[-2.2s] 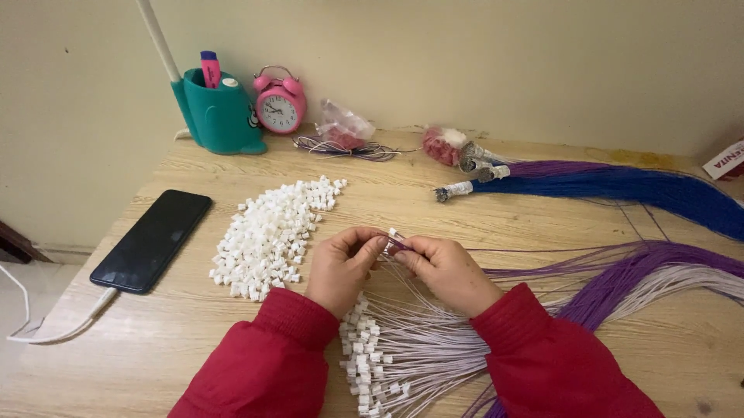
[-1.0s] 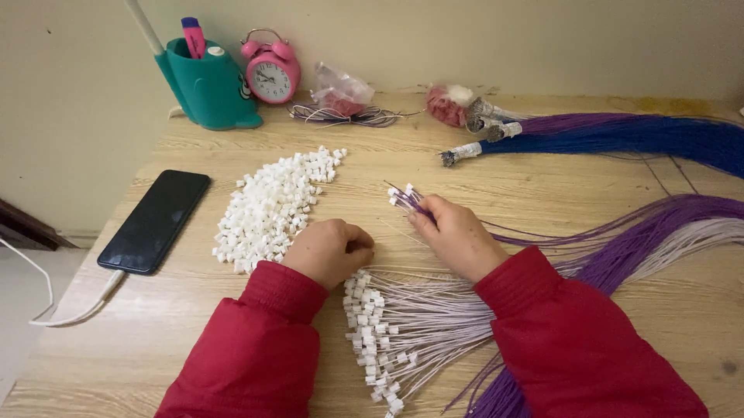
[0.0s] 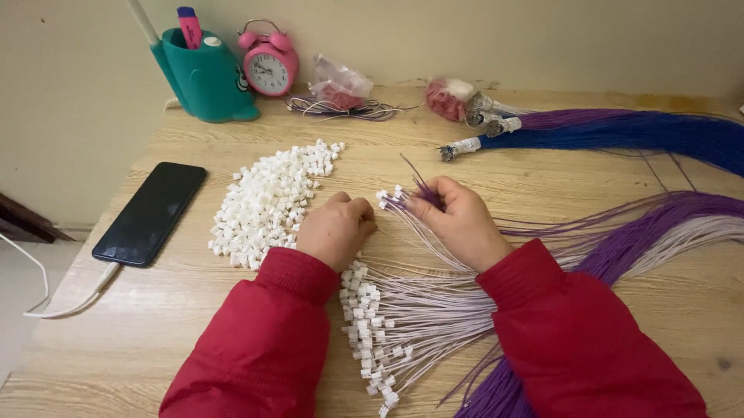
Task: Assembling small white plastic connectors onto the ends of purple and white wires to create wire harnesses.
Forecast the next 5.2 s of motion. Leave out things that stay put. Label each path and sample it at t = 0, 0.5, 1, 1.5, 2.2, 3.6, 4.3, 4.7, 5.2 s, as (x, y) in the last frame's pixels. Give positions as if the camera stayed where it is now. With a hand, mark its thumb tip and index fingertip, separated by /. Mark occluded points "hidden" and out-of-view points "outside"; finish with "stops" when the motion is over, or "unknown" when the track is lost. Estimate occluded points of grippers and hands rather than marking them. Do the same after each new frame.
small white plastic connector: hidden hidden hidden hidden (368, 199) (377, 212) stops
left hand: (372, 226)/(368, 221) (385, 214)/(373, 207) (298, 222)/(300, 213) (295, 244)/(296, 239) (364, 197)/(371, 189) (376, 216)/(383, 203) (379, 218)/(386, 206) (383, 219)/(388, 205) (378, 215)/(382, 203)
right hand: (411, 201)/(413, 198) (397, 223)/(393, 217) (396, 219)/(395, 212) (394, 222)/(395, 216) (399, 215)/(399, 209) (399, 221)/(398, 216) (399, 222)/(400, 217) (394, 223)/(399, 216) (397, 211)/(396, 205)

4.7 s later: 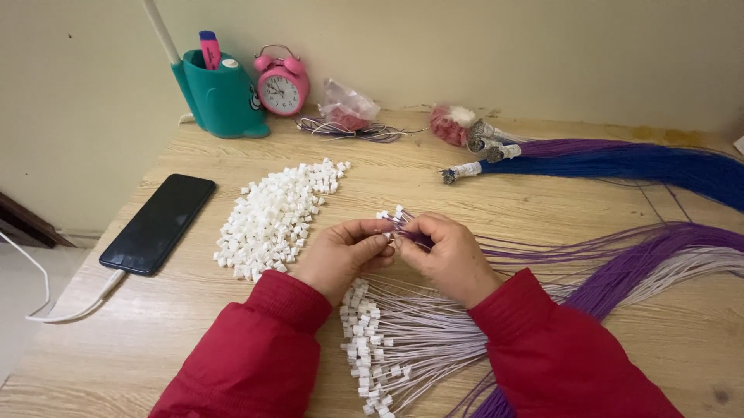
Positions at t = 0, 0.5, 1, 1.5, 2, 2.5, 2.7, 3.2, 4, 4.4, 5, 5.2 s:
left hand: (386, 239)/(391, 226) (382, 235)/(385, 223) (382, 237)/(387, 225) (388, 236)/(389, 231) (387, 237)/(389, 232) (381, 236)/(387, 226) (380, 236)/(385, 224) (378, 235)/(382, 222) (386, 235)/(383, 221) (385, 233)/(385, 220) (392, 228)/(387, 211) (391, 230)/(391, 221)

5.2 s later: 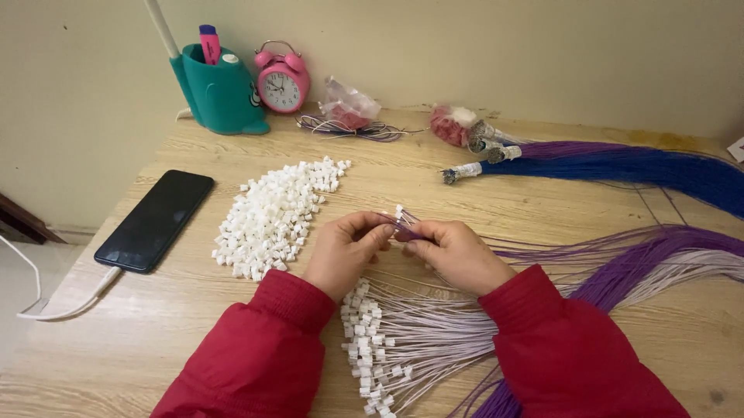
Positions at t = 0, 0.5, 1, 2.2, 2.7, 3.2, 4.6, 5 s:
small white plastic connector: (391, 234) (393, 235) (376, 237) hidden hidden hidden hidden hidden
left hand: (392, 229)/(392, 220) (388, 236)/(387, 225) (365, 262)/(364, 254) (386, 254)/(382, 242) (378, 242)/(379, 234) (379, 241)/(382, 234) (383, 234)/(380, 227) (388, 234)/(385, 226)

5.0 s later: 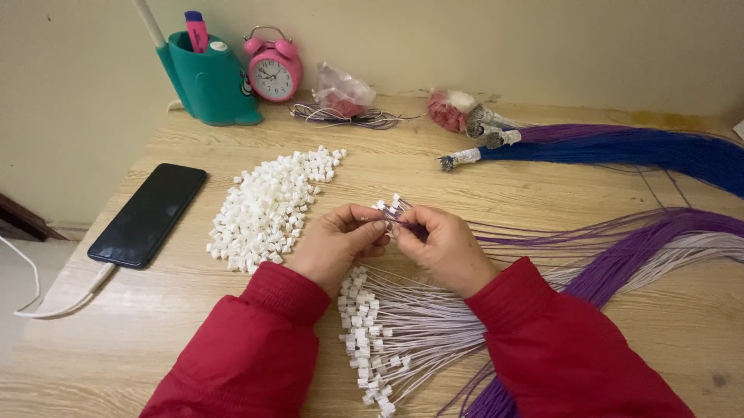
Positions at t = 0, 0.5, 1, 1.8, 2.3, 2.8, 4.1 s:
small white plastic connector: (387, 226) (378, 217) hidden hidden hidden hidden (371, 230)
left hand: (385, 223)/(381, 216) (374, 227)/(377, 218) (396, 223)/(392, 207) (402, 229)/(400, 221) (397, 232)/(397, 225) (388, 228)/(401, 226) (348, 258)/(358, 252)
right hand: (393, 235)/(394, 230) (410, 211)/(401, 209) (406, 241)/(393, 232) (402, 236)/(392, 234) (409, 219)/(408, 239) (407, 223)/(406, 237) (403, 243)/(399, 242)

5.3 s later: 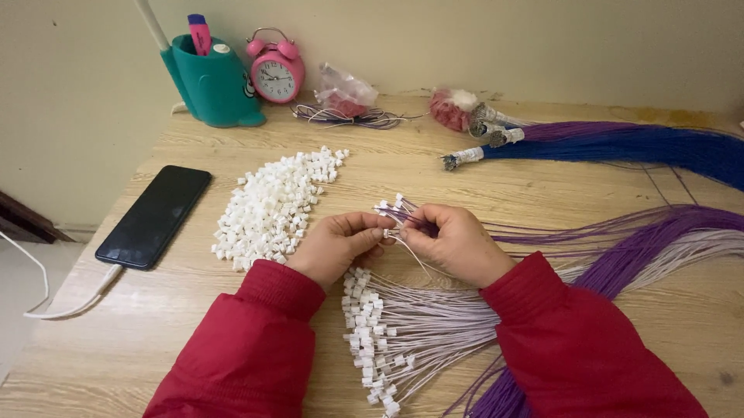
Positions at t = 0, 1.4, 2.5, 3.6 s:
right hand: (403, 236)/(405, 232) (414, 213)/(408, 212) (401, 236)/(397, 230) (395, 234)/(398, 239)

